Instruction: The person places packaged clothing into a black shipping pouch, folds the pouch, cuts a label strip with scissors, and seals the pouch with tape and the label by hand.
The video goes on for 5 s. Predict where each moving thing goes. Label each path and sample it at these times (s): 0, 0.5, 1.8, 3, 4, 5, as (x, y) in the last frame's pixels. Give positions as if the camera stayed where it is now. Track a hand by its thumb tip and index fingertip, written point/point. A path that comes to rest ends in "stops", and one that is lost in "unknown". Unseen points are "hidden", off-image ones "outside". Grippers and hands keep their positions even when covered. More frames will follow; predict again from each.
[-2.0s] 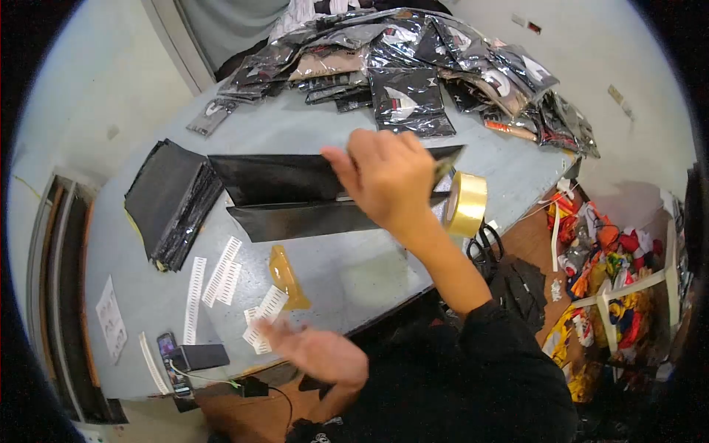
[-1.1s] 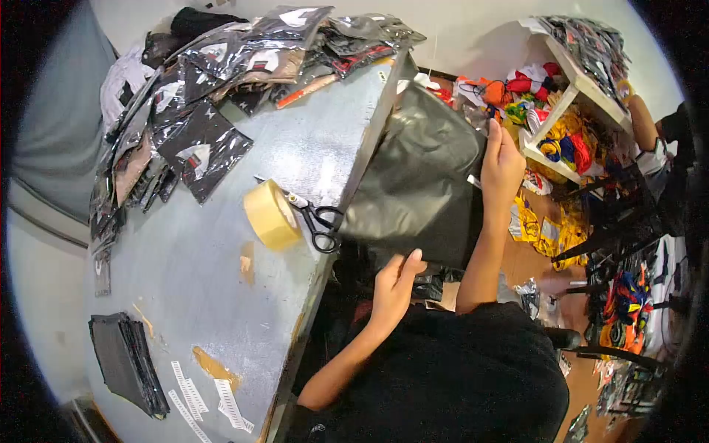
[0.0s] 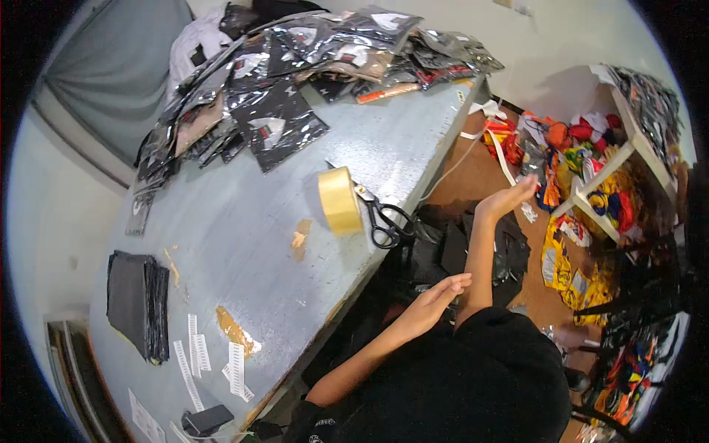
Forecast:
black plastic shipping pouch: (127, 299) (127, 299) (123, 303) (205, 254) (206, 262) (210, 256)
left hand: (456, 285)/(466, 276) (194, 252)/(202, 228) (154, 269)/(146, 268) (306, 271)/(290, 244) (298, 310)/(279, 291) (294, 305)/(272, 290)
right hand: (528, 181)/(532, 178) (176, 215)/(173, 216) (193, 262)/(196, 262) (171, 155)/(171, 159) (300, 271)/(293, 242) (294, 295)/(284, 271)

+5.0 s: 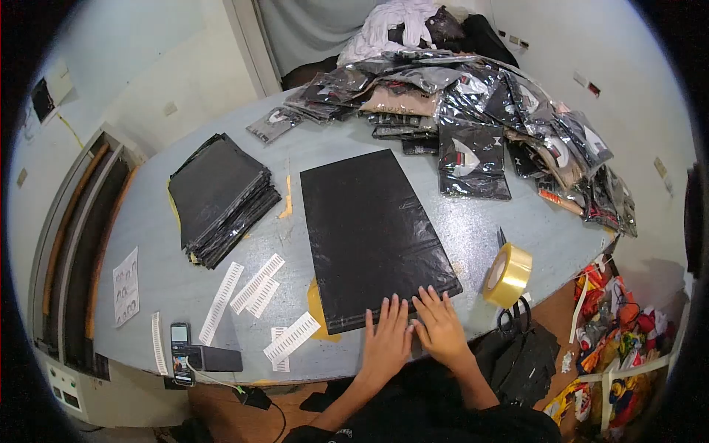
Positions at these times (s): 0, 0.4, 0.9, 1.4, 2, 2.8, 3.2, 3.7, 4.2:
black plastic shipping pouch: (372, 236) (371, 234) (370, 237) (373, 236) (368, 238) (366, 211) (368, 221) (371, 234) (372, 235)
black shirt in clear plastic packaging: (473, 161) (473, 161) (473, 161) (489, 165) (443, 148) (361, 330) (390, 358) (406, 367) (407, 366)
left hand: (408, 330)/(398, 304) (394, 333)/(380, 309) (394, 334)/(384, 310) (395, 335)/(388, 312) (384, 328)/(387, 305) (372, 327)/(376, 311) (367, 343)/(365, 327) (398, 317)/(397, 300) (396, 313)/(392, 299)
right hand: (417, 321)/(423, 296) (432, 303)/(453, 279) (431, 192)/(437, 179) (457, 178)/(465, 174) (454, 138)/(446, 135) (441, 352)/(415, 342) (456, 384)/(418, 367) (489, 368)/(448, 352) (490, 363)/(454, 341)

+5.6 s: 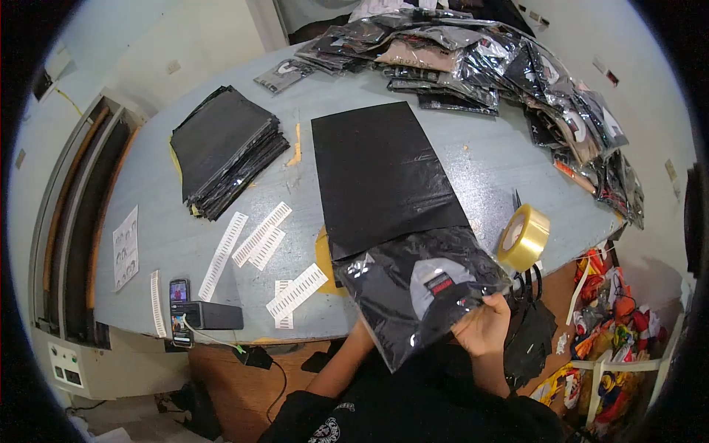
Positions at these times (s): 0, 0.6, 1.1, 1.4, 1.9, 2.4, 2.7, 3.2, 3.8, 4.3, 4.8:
black plastic shipping pouch: (382, 183) (383, 177) (382, 177) (385, 186) (389, 198) stops
black shirt in clear plastic packaging: (421, 288) (411, 269) (412, 266) (413, 281) (413, 311) (414, 311) (411, 302) (385, 279) hidden hidden hidden
left hand: (405, 281)/(405, 263) (404, 294)/(404, 277) (407, 291)/(404, 275) (402, 314)/(402, 302) (402, 328)/(401, 315) (403, 328)/(401, 317) (405, 329)/(402, 318) (411, 315)/(411, 288) (410, 315)/(412, 288) (411, 316)/(412, 288) (397, 327)/(396, 309)
right hand: (487, 296)/(462, 276) (437, 293)/(429, 281) (437, 285)/(431, 275) (442, 300)/(437, 298) (447, 333)/(430, 330) (442, 344)/(431, 337) (432, 328)/(424, 321) (417, 258)/(413, 260) (403, 205)/(399, 197) (414, 210)/(407, 201) (390, 277)/(390, 271)

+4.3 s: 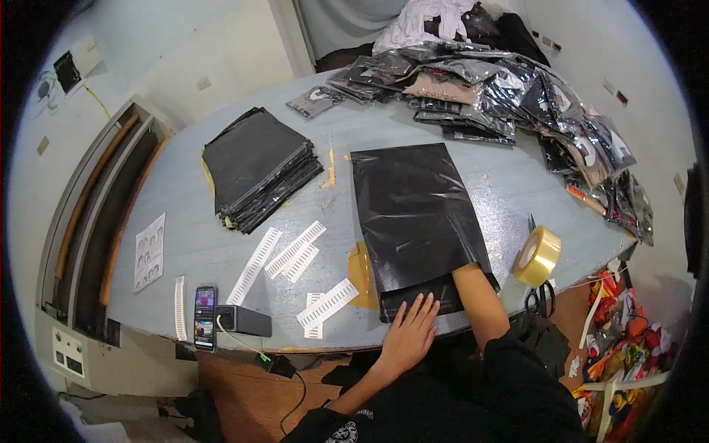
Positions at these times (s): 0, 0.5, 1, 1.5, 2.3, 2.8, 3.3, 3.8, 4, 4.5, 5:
black plastic shipping pouch: (417, 223) (417, 224) (417, 226) (419, 242) (414, 240) (417, 238) (417, 241) stops
left hand: (434, 328)/(437, 302) (423, 337)/(422, 321) (374, 284)/(361, 256) (370, 309)/(369, 287) (353, 177)/(367, 165) (371, 156)/(387, 146) (355, 171)/(355, 164) (400, 168)/(382, 158) (389, 168)/(366, 161) (414, 207)/(407, 188) (426, 290)/(425, 259)
right hand: (439, 232)/(433, 224) (416, 292)/(416, 288) (487, 272)/(483, 244) (485, 287)/(479, 261) (449, 159)/(428, 155) (440, 148)/(426, 142) (437, 156)/(442, 149) (413, 165)/(423, 153) (430, 162)/(442, 151) (416, 204)/(414, 186) (429, 281)/(426, 250)

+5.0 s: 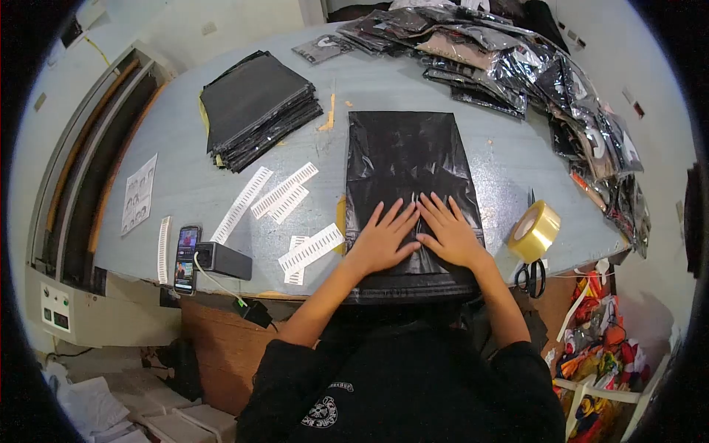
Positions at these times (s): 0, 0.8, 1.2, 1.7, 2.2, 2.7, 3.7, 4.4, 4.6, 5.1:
black plastic shipping pouch: (410, 197) (412, 200) (417, 199) (414, 175) stops
left hand: (416, 245)/(418, 212) (341, 295)/(352, 283) (343, 284)/(348, 278) (345, 180)/(340, 178) (354, 213)/(337, 187) (354, 228)/(352, 208) (406, 231)/(407, 207) (408, 229)/(418, 203) (410, 230)/(418, 205) (402, 226)/(410, 203)
right hand: (420, 236)/(420, 204) (487, 290)/(484, 280) (505, 275)/(501, 269) (491, 172)/(492, 174) (489, 188)/(497, 184) (482, 218)/(490, 199) (467, 219)/(464, 204) (438, 223)/(437, 197) (435, 223)/(432, 197) (432, 232)/(445, 199)

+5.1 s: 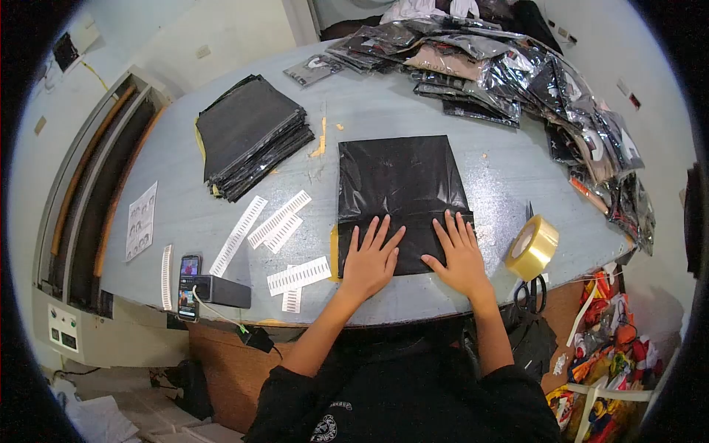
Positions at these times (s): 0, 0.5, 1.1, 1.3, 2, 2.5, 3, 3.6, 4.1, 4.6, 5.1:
black plastic shipping pouch: (402, 204) (401, 206) (400, 207) (400, 207) (402, 221) (402, 234) (403, 228) stops
left hand: (395, 252)/(402, 228) (377, 251)/(375, 226) (365, 267)/(372, 250) (364, 279)/(374, 257) (340, 294)/(349, 279) (332, 266)/(334, 262) (340, 223)/(336, 227) (338, 226)/(332, 231) (421, 260)/(420, 241) (398, 252)/(390, 229) (398, 252)/(389, 229)
right hand: (426, 256)/(438, 221) (432, 256)/(453, 220) (465, 273)/(458, 254) (469, 268)/(464, 252) (482, 283)/(470, 270) (494, 254)/(499, 252) (470, 214)/(476, 218) (466, 214)/(476, 222) (467, 215)/(476, 221) (467, 216)/(476, 220) (473, 217)/(479, 217)

